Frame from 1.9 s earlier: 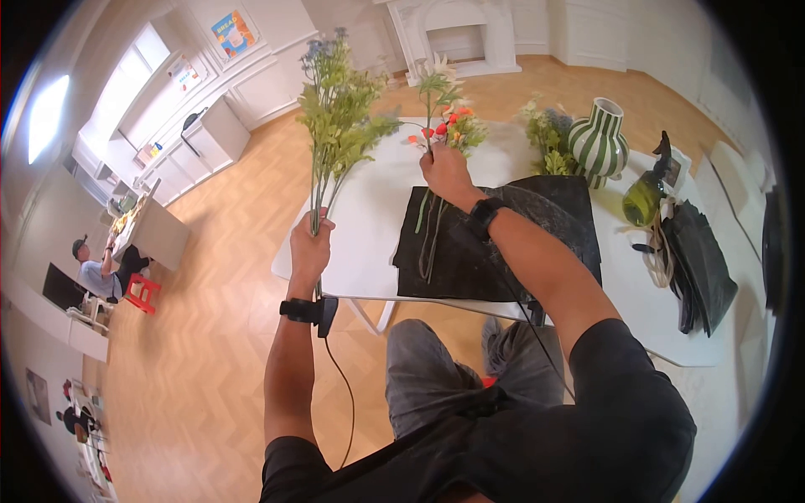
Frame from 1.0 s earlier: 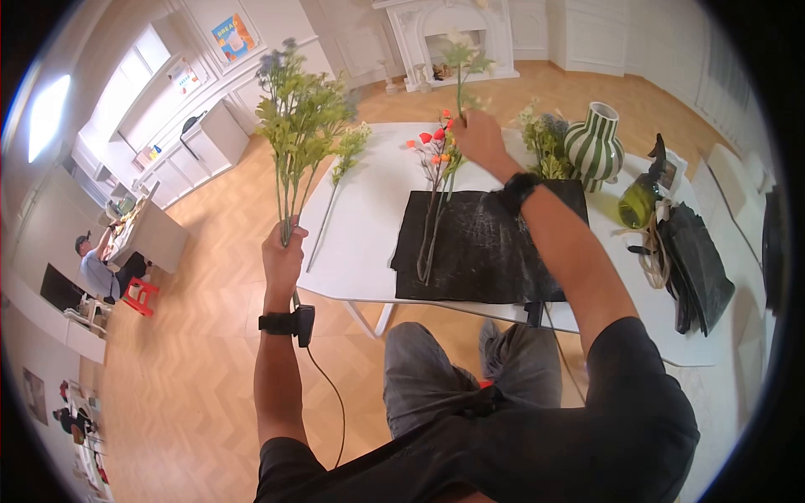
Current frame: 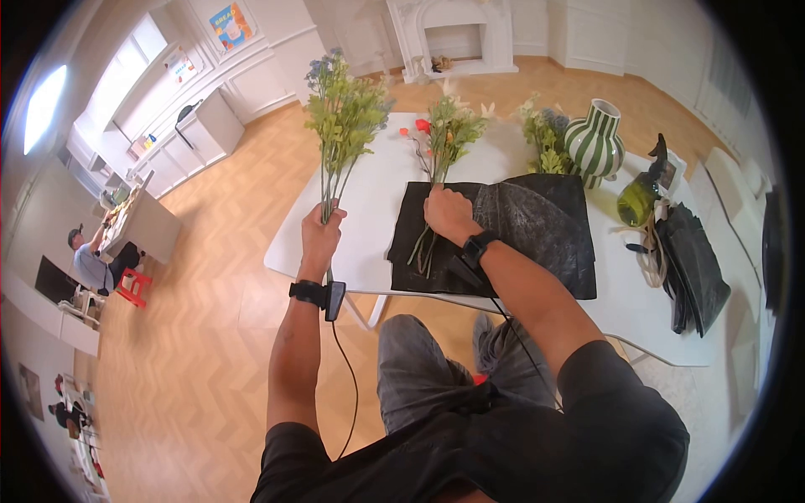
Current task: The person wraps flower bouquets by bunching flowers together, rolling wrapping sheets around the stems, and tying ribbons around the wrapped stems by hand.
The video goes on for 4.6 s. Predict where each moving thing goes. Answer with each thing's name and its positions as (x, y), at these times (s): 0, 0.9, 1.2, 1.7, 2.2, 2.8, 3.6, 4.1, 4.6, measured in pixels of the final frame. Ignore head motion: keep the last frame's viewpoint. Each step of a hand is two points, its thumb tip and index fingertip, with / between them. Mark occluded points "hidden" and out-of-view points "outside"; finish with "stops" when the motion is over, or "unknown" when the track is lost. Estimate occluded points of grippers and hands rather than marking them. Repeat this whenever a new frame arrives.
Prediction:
bunch of leafy blue flowers: (340, 133) (349, 132) (357, 127) (368, 133) (354, 126) (330, 135) (355, 164) stops
single leafy blue flower stem: hidden hidden hidden hidden (378, 103) (449, 111) hidden hidden hidden
left hand: (338, 213)/(339, 205) (350, 205)/(357, 200) (360, 207)/(369, 202) (365, 210)/(376, 221) (355, 205)/(366, 221) (322, 190)/(318, 200) (413, 218)/(398, 207) (436, 234)/(414, 228) (423, 234)/(420, 238)
right hand: (435, 204)/(440, 199) (376, 195)/(382, 204) (365, 189)/(368, 201) (368, 200)/(373, 210) (363, 193)/(369, 203) (426, 158)/(433, 175) (429, 185)/(437, 182) (436, 195)/(439, 204) (425, 198)/(432, 208)

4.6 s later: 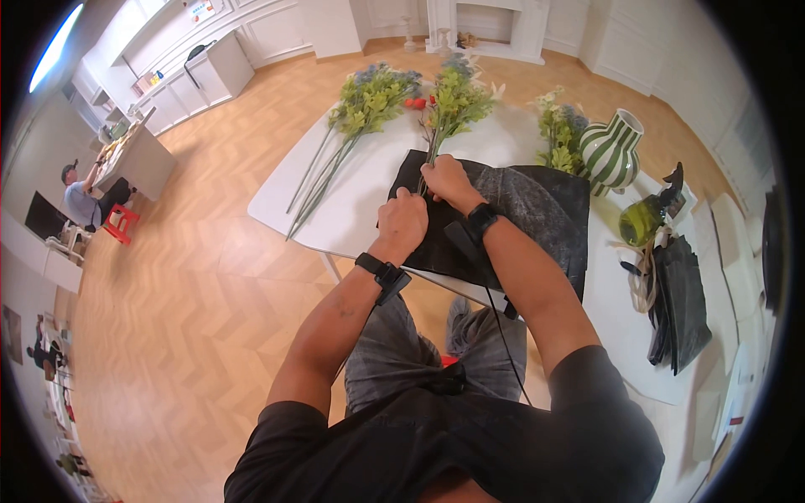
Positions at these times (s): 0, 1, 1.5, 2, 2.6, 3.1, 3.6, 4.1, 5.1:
left hand: (416, 206)/(411, 209) (423, 204)/(414, 213) (424, 206)/(416, 214) (421, 206)/(412, 212) (418, 237)/(406, 227) (384, 191)/(374, 198) (406, 193)/(392, 201) (417, 202)/(417, 185) (421, 209)/(420, 181)
right hand: (424, 168)/(430, 180) (419, 171)/(426, 183) (426, 173)/(429, 181) (416, 181)/(422, 177) (424, 186)/(425, 181) (423, 185)/(427, 181) (416, 188)/(427, 179) (425, 183)/(431, 180) (434, 176)/(430, 176)

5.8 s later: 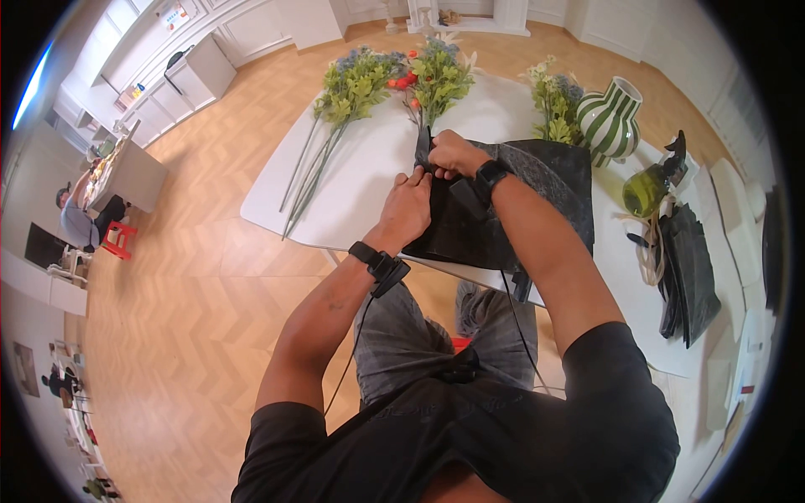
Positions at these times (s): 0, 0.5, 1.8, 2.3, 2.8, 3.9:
left hand: (419, 200)/(425, 176) (420, 201)/(426, 174) (422, 200)/(430, 183) (423, 210)/(429, 184) (412, 196)/(427, 183) (431, 152)/(414, 163)
right hand: (431, 157)/(430, 157) (423, 142)/(430, 148) (430, 164)/(435, 167) (424, 192)/(418, 192) (420, 194)/(421, 198) (426, 197)/(426, 196)

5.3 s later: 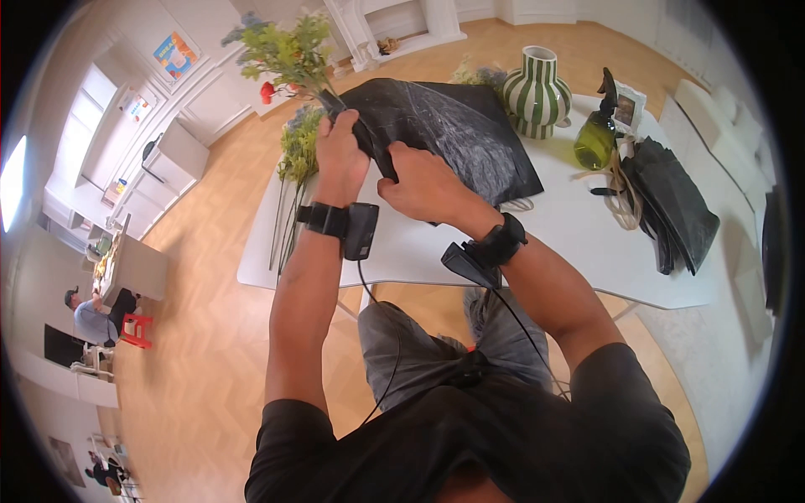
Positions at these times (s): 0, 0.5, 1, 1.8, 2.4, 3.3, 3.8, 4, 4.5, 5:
mixed bouquet with red flowers: (296, 68) (242, 159) (274, 209) (265, 224) (261, 242) (269, 232) (271, 229) (270, 228) stops
black wrapping sheet: (434, 133) (382, 122) (401, 158) (392, 165) (375, 169) (386, 165) (391, 165) (389, 166) (390, 170) (395, 169)
left hand: (351, 110)/(344, 112) (323, 145)/(316, 142) (358, 187)/(359, 192) (349, 196)/(350, 191) (339, 204)/(340, 198) (350, 205)/(352, 201) (362, 207)/(368, 207) (370, 209)/(369, 202) (364, 209)/(360, 200) (367, 208)/(369, 199)
right hand: (383, 184)/(400, 167) (387, 171)/(385, 157) (415, 207)/(410, 195) (414, 215)/(406, 199) (432, 210)/(428, 196) (406, 216)/(403, 202) (405, 217)/(406, 210) (405, 216)/(405, 210) (430, 212)/(438, 211) (448, 214)/(452, 209)

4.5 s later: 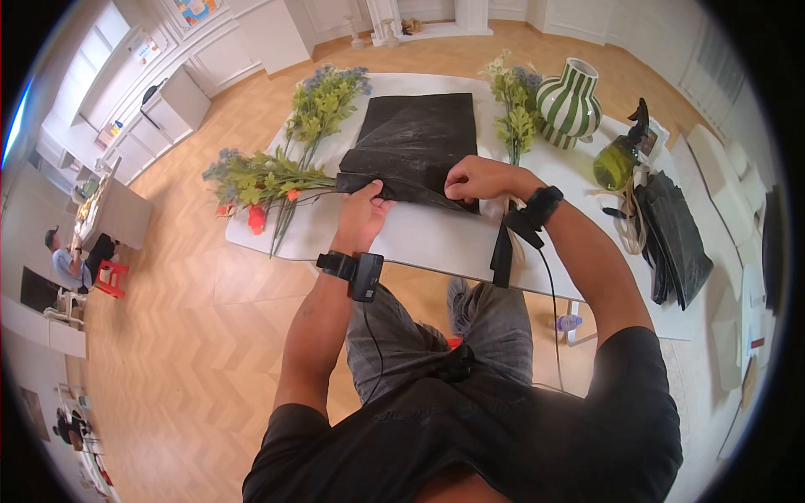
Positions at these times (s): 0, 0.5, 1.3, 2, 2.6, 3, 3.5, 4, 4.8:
left hand: (378, 182)/(374, 172) (381, 182)/(384, 173) (379, 179)/(380, 171) (385, 182)/(387, 174) (385, 186)/(389, 181) (385, 186)/(391, 179) (391, 185)/(395, 181) (388, 189)/(395, 185) (367, 214)/(368, 219)
right hand: (449, 198)/(456, 198) (468, 203)/(470, 199) (449, 197)/(443, 186) (424, 201)/(427, 186) (426, 207)/(423, 195) (426, 207)/(424, 197) (425, 209)/(425, 202) (419, 216)/(415, 204) (425, 209)/(425, 206)

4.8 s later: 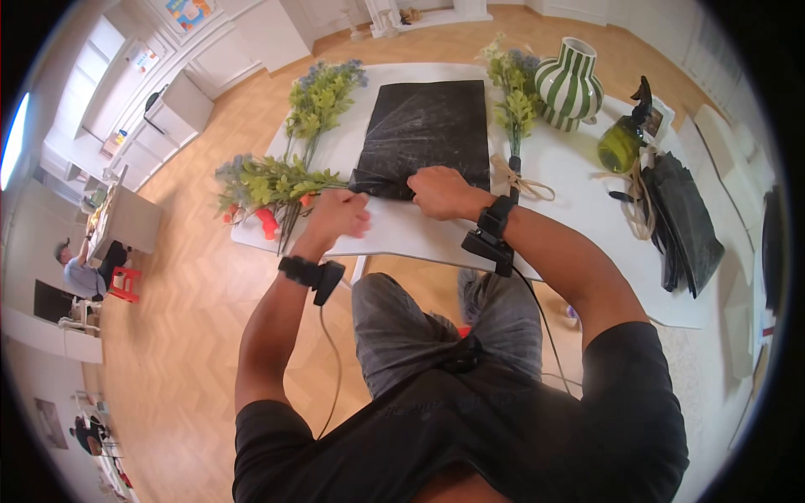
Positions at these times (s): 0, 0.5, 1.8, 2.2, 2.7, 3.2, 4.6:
left hand: (366, 208)/(367, 213) (380, 201)/(385, 186) (405, 195)/(404, 188) (406, 193)/(403, 188) (404, 195)/(403, 189) (407, 200)/(408, 189) (395, 186)/(403, 182)
right hand: (424, 200)/(424, 197) (422, 202)/(423, 195) (468, 195)/(459, 186) (462, 184)/(458, 178) (442, 194)/(442, 187) (435, 190)/(436, 183) (441, 183)/(442, 179)

